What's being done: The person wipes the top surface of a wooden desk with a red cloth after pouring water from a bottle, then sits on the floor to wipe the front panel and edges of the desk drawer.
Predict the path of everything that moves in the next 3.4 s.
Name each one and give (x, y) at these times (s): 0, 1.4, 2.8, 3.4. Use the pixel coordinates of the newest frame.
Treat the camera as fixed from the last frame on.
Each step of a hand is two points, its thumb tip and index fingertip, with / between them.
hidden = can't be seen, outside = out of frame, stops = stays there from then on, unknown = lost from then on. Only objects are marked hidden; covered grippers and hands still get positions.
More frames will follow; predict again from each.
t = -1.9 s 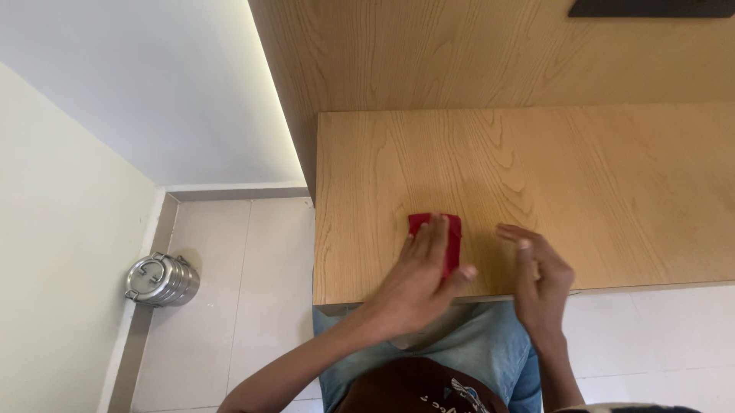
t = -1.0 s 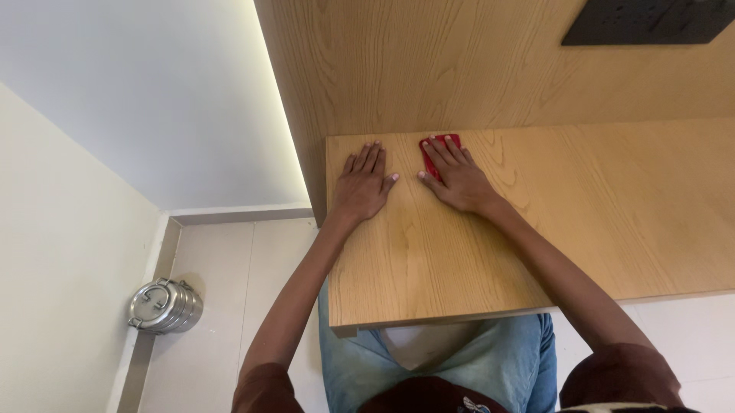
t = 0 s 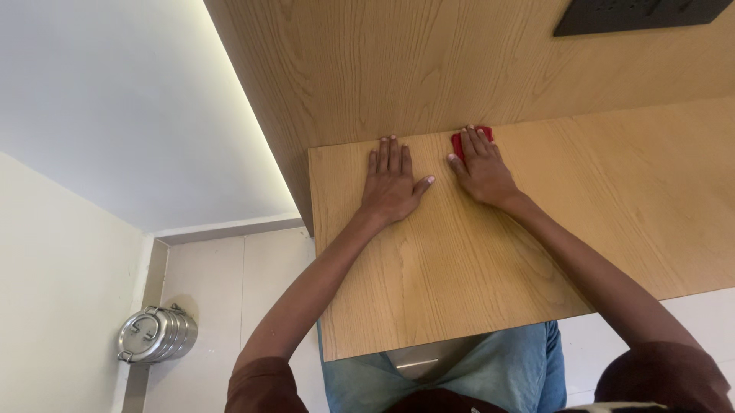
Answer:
red cloth: (471, 142) (478, 144) (499, 254) (440, 150)
left hand: (432, 176)/(402, 143) (442, 174)/(407, 141) (453, 180)/(434, 148) (413, 156)/(410, 137)
right hand: (451, 156)/(467, 130) (461, 167)/(472, 137) (480, 300)/(491, 249) (429, 174)/(429, 146)

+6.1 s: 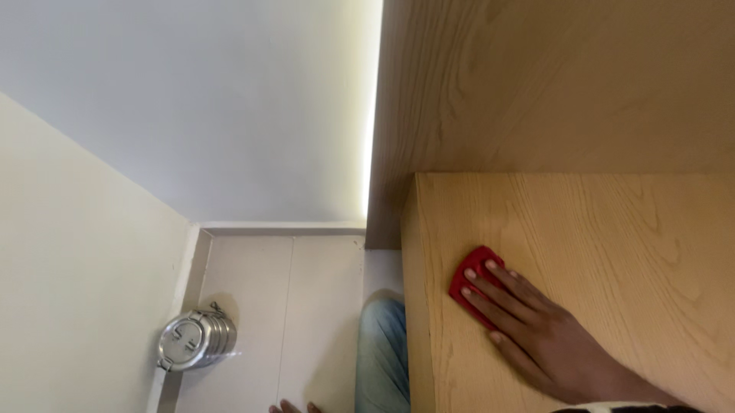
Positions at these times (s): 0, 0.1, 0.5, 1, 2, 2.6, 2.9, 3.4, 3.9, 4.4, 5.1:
red cloth: (478, 281) (477, 273) (495, 266) (481, 263) (421, 85) (392, 109) (446, 148) (464, 247) (448, 219) (443, 221) (449, 219)
steel tiffin container: (196, 340) (196, 340) (196, 340) (196, 340) (196, 340) (196, 340) (196, 340) (196, 340) (196, 340) (196, 340) (235, 386)
right hand: (491, 336)/(472, 291) (490, 327)/(472, 280) (498, 315)/(484, 258) (507, 275)/(479, 237) (423, 152)/(390, 104) (407, 156)/(370, 122) (453, 210)/(429, 164) (454, 301)/(448, 232) (431, 265)/(440, 200) stops

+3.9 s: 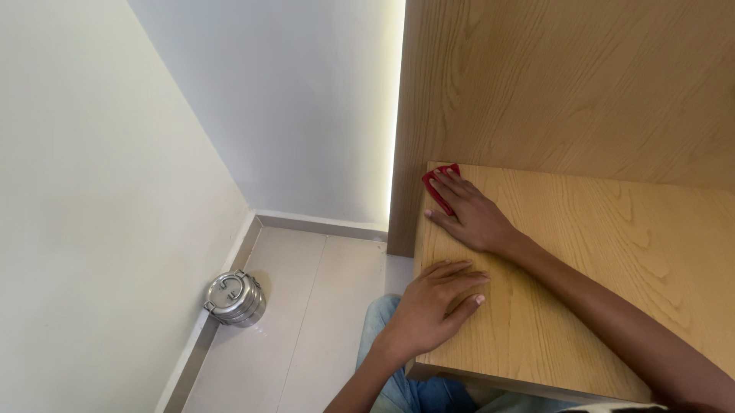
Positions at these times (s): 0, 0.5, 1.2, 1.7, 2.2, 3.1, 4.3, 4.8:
red cloth: (442, 185) (439, 186) (443, 185) (440, 181) (434, 226) (432, 216) (447, 365) (428, 372)
steel tiffin container: (235, 298) (235, 298) (264, 335) (250, 342) (207, 365) stops
left hand: (481, 299)/(484, 282) (393, 259)/(389, 237) (284, 329)/(240, 318) (266, 341)/(227, 326) (363, 271)/(351, 236) (376, 336)/(389, 299) (367, 411)/(365, 371) outside/(376, 377)
right hand: (427, 213)/(440, 176) (427, 211)/(436, 179) (429, 211)/(439, 179) (426, 208)/(435, 174) (427, 275)/(425, 227) (416, 258)/(425, 211) (397, 387)/(425, 363) (395, 389)/(409, 367)

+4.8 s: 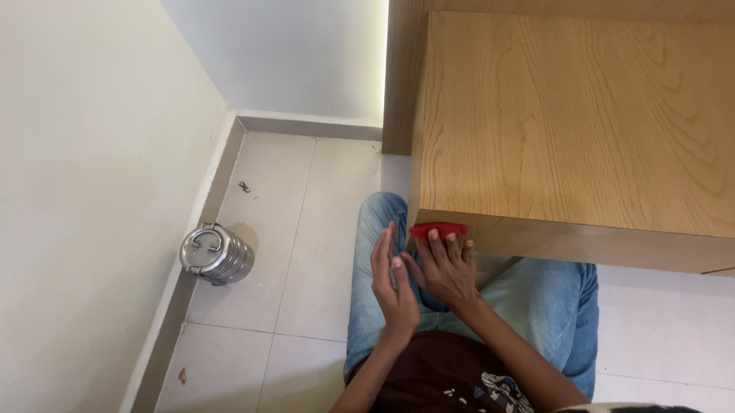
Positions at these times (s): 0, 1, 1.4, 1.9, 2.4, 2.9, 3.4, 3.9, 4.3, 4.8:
red cloth: (438, 232) (433, 227) (470, 243) (503, 251) (544, 225) outside (605, 238) (461, 231) (516, 236) (520, 243)
wooden desk drawer: (580, 242) (580, 242) (580, 242) (580, 242) (580, 242) (580, 242) (580, 242) (580, 242) (606, 245) (606, 256)
left hand: (395, 258)/(388, 230) (380, 274)/(378, 234) (408, 272)/(391, 242) (445, 276)/(433, 250) (464, 231)/(450, 205) (452, 227)/(443, 214) (440, 245)/(429, 227) (404, 246)/(435, 239) (397, 251)/(441, 237) (403, 252)/(437, 237)
right hand: (406, 252)/(419, 228) (397, 240)/(412, 214) (438, 253)/(459, 234) (465, 267)/(475, 247) (497, 241)/(525, 221) (734, 256)/outside (550, 239)/(609, 232) (441, 253)/(450, 236) (474, 251)/(498, 231) (471, 255)/(496, 238)

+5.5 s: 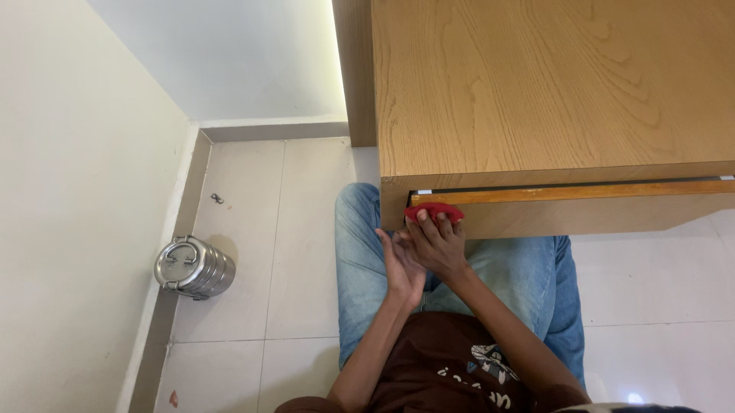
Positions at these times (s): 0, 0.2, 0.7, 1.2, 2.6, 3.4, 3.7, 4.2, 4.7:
red cloth: (434, 212) (427, 222) (435, 226) (495, 216) (695, 193) (564, 201) (620, 209) (494, 215) (643, 212)
wooden desk drawer: (568, 211) (570, 212) (577, 222) (575, 217) (578, 214) (587, 215) (587, 231) (587, 230) (579, 228)
left hand: (379, 234)/(409, 230) (378, 228)/(409, 224) (377, 230)/(412, 224) (376, 230)/(410, 223) (376, 228)/(409, 225) (378, 229)/(412, 224) (382, 229)/(408, 232) (401, 245)/(397, 241) (496, 245)/(497, 215)
right hand: (402, 233)/(409, 214) (408, 246)/(407, 226) (412, 250)/(414, 231) (462, 231)/(472, 211) (673, 208)/outside (526, 214)/(555, 194) (569, 224)/(588, 201) (468, 231)/(475, 210) (631, 221)/(646, 201)

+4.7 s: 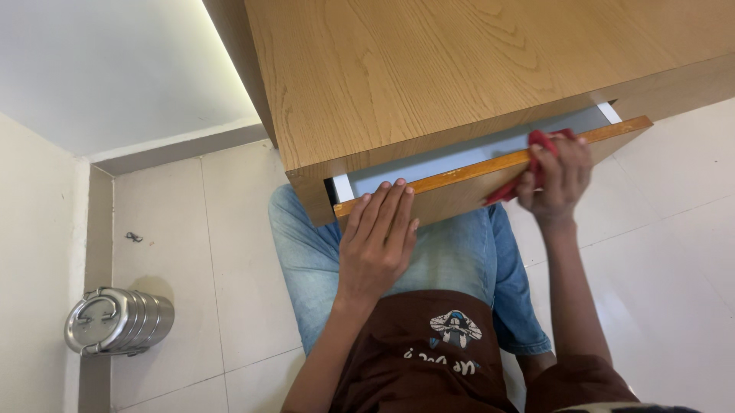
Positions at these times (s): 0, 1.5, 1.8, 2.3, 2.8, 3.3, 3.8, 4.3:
red cloth: (537, 158) hidden hidden (562, 137) (586, 145) (635, 131) (533, 167) (481, 166)
wooden desk drawer: (490, 185) (484, 188) (476, 185) (473, 182) (483, 179) (484, 174) (485, 175) (474, 175)
left hand: (413, 219)/(407, 190) (353, 227)/(351, 190) (377, 217)/(355, 183) (393, 207)/(367, 178) (390, 211)/(374, 177) (390, 221)/(373, 178) (390, 220)/(375, 181) (392, 207)/(363, 175)
right hand: (530, 169)/(538, 147) (347, 228)/(343, 217) (359, 221)/(351, 209) (541, 156)/(558, 136) (529, 169)/(576, 147) (595, 148)/(639, 126) (498, 186)/(542, 158) (417, 203)/(464, 169)

